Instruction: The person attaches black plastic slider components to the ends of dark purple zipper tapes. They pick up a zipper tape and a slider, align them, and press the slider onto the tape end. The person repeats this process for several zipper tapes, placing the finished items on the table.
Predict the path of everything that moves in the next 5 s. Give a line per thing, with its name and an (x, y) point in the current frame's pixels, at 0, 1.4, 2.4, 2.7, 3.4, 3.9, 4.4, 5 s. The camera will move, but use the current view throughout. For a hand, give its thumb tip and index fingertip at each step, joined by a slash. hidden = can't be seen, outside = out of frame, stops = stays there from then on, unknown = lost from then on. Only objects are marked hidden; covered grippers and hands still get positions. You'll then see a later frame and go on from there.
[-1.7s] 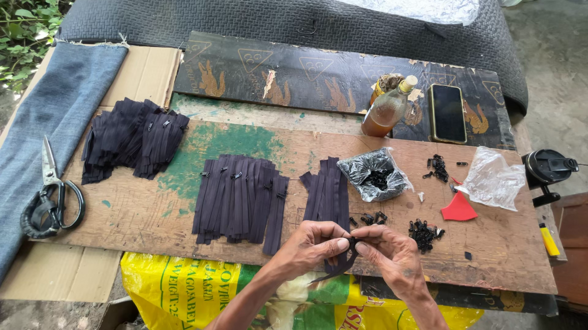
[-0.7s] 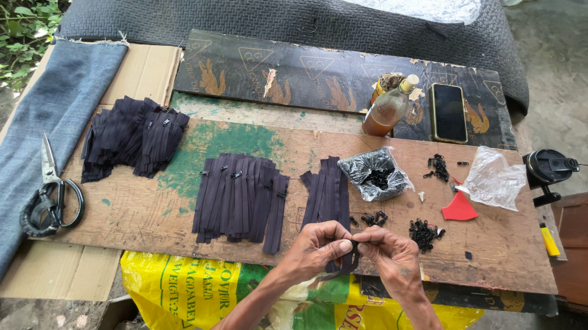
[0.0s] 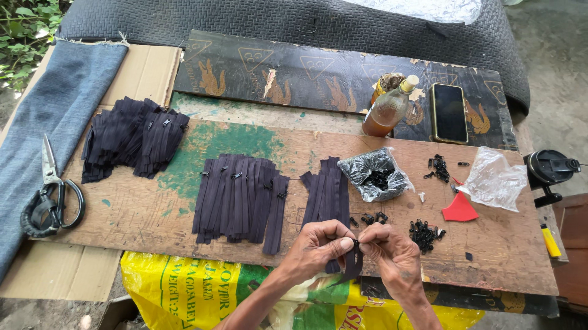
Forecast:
dark purple zipper tape: (353, 263) (351, 263) (350, 259) (345, 263) (347, 267) (340, 258) (344, 261) (318, 263)
left hand: (351, 241)/(354, 244) (347, 242)/(352, 244) (348, 235)/(351, 238) (348, 234)/(351, 235) (349, 234)/(345, 244) (351, 248)/(349, 231) (356, 248)/(355, 228) (327, 237)/(329, 231)
right hand: (362, 247)/(363, 241) (361, 249)/(361, 241) (368, 242)/(372, 238) (351, 249)/(359, 236) (363, 248)/(357, 244) (356, 244)/(355, 237) (362, 234)/(362, 232) (437, 241)/(433, 232)

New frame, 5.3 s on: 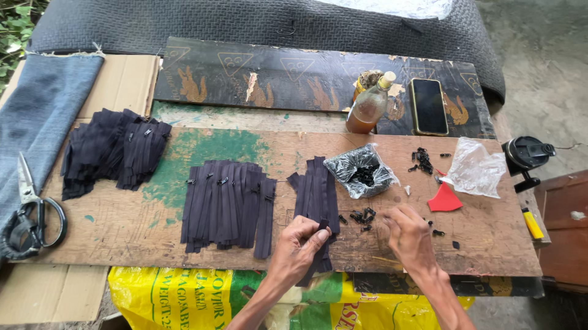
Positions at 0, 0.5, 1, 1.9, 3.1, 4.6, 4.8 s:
dark purple zipper tape: (314, 257) (321, 255) (325, 255) hidden hidden (329, 270) (329, 270)
black zipper slider: hidden (372, 214) (349, 227) (341, 236) (335, 237) (342, 242) (342, 242)
left hand: (326, 234)/(324, 237) (327, 229)/(330, 235) (331, 231)/(333, 236) (338, 251)/(343, 247) (326, 256)/(332, 249) (339, 244)/(340, 250) (338, 243)/(340, 250)
right hand: (388, 222)/(383, 217) (379, 213)/(375, 209) (357, 231)/(352, 221) (349, 238)/(343, 231) (343, 241)/(338, 233) (349, 243)/(346, 235) (348, 243)/(346, 237)

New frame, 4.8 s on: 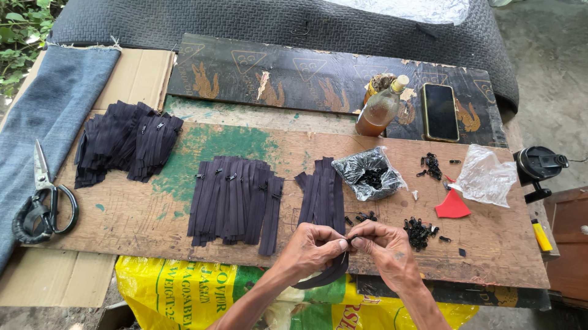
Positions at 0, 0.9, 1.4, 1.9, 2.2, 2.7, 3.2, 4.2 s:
dark purple zipper tape: (335, 270) (329, 258) (325, 262) (329, 264) (328, 264) (330, 263) (331, 261) (337, 259)
black zipper slider: (349, 242) (336, 227) (341, 243) (343, 242) (345, 238) stops
left hand: (346, 242)/(347, 250) (334, 231)/(338, 237) (336, 240)/(339, 246) (339, 242)/(340, 246) (340, 239)/(342, 244) (340, 238)/(345, 242) stops
right hand: (355, 243)/(353, 237) (350, 238)/(349, 217) (352, 250)/(350, 223) (351, 249)/(347, 225) (352, 248)/(351, 231) (355, 243)/(351, 230) (355, 245)/(350, 231) (355, 241)/(359, 232)

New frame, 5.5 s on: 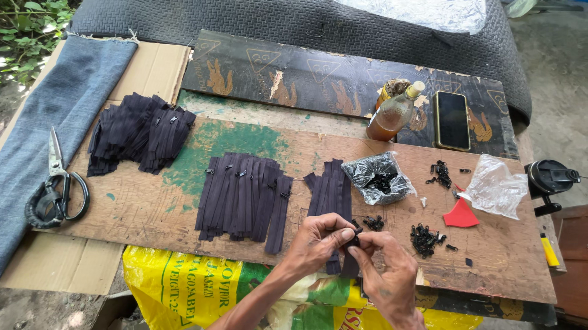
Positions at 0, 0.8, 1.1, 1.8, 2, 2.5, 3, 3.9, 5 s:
dark purple zipper tape: (350, 262) (338, 244) (279, 218) (281, 214) stops
dark purple zipper tape: (315, 207) (315, 207) (315, 207) (325, 205) (330, 231) (362, 244) (353, 254) (344, 252) (329, 257)
black zipper slider: (355, 239) hidden hidden hidden hidden (288, 195) stops
left hand: (352, 231)/(354, 234) (336, 212)/(335, 220) (286, 177)/(281, 177) (319, 203)/(311, 201) (329, 215)/(324, 207) (351, 248)/(342, 241) (349, 234)/(350, 229) (344, 238)/(342, 240) (338, 235)/(334, 236)
right hand: (353, 250)/(361, 237) (353, 243)/(349, 232) (344, 242)/(344, 228) (335, 243)/(332, 222) (339, 242)/(337, 222) (374, 223)/(367, 209) (355, 238)/(354, 229) (374, 226)/(369, 221) (358, 224)/(360, 220)

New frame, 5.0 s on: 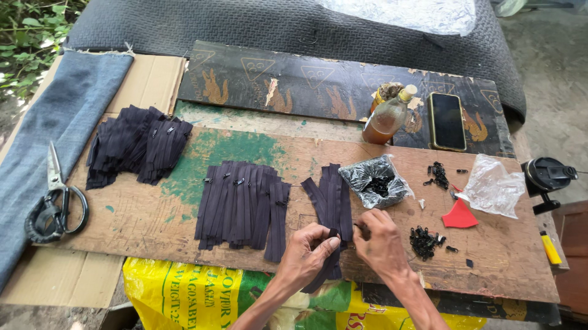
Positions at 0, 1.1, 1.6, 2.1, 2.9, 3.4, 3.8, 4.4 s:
dark purple zipper tape: (325, 266) (343, 276) (341, 276) (341, 276) (337, 266) (344, 261) (349, 267) (347, 270)
black zipper slider: (360, 226) (358, 245) (356, 246) (355, 246) (350, 232) (349, 231) (352, 241) (356, 252)
left hand: (337, 241)/(333, 241) (353, 249)/(355, 253) (351, 250)/(352, 255) (352, 250)/(354, 254) (345, 238)/(346, 244) (346, 238)/(347, 243) (349, 246)/(351, 252) (350, 252)/(351, 255)
right hand: (357, 228)/(360, 224) (368, 246)/(363, 238) (365, 246)/(361, 240) (361, 249)/(359, 244) (356, 241)/(353, 225) (362, 246)/(359, 236) (364, 254)/(363, 234) (360, 259)/(363, 234)

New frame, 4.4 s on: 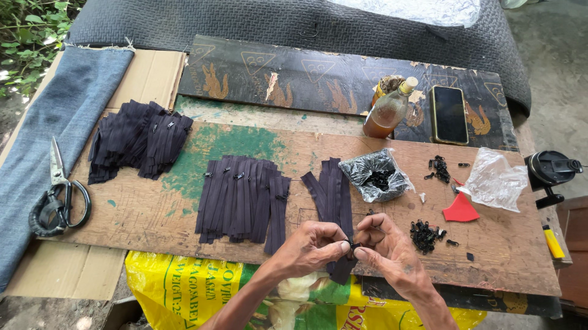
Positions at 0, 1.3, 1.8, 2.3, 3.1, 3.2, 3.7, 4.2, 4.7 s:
dark purple zipper tape: (344, 265) (345, 266) (349, 265) (353, 265) (355, 266) (356, 264) (354, 264) (354, 255) (348, 260)
left hand: (347, 247)/(348, 250) (348, 244)/(352, 245) (351, 243)/(351, 244) (351, 240)/(353, 242) (353, 240)/(356, 242) (352, 240)/(356, 242) (353, 239)/(352, 244) (352, 234)/(354, 237) (351, 231)/(353, 236)
right hand: (357, 253)/(360, 229) (361, 251)/(359, 236) (362, 246)/(360, 239) (361, 246)/(360, 236) (364, 246)/(369, 237) (363, 245)/(367, 240) (362, 244)/(364, 242) (360, 251)/(369, 240) (359, 248)/(359, 235)

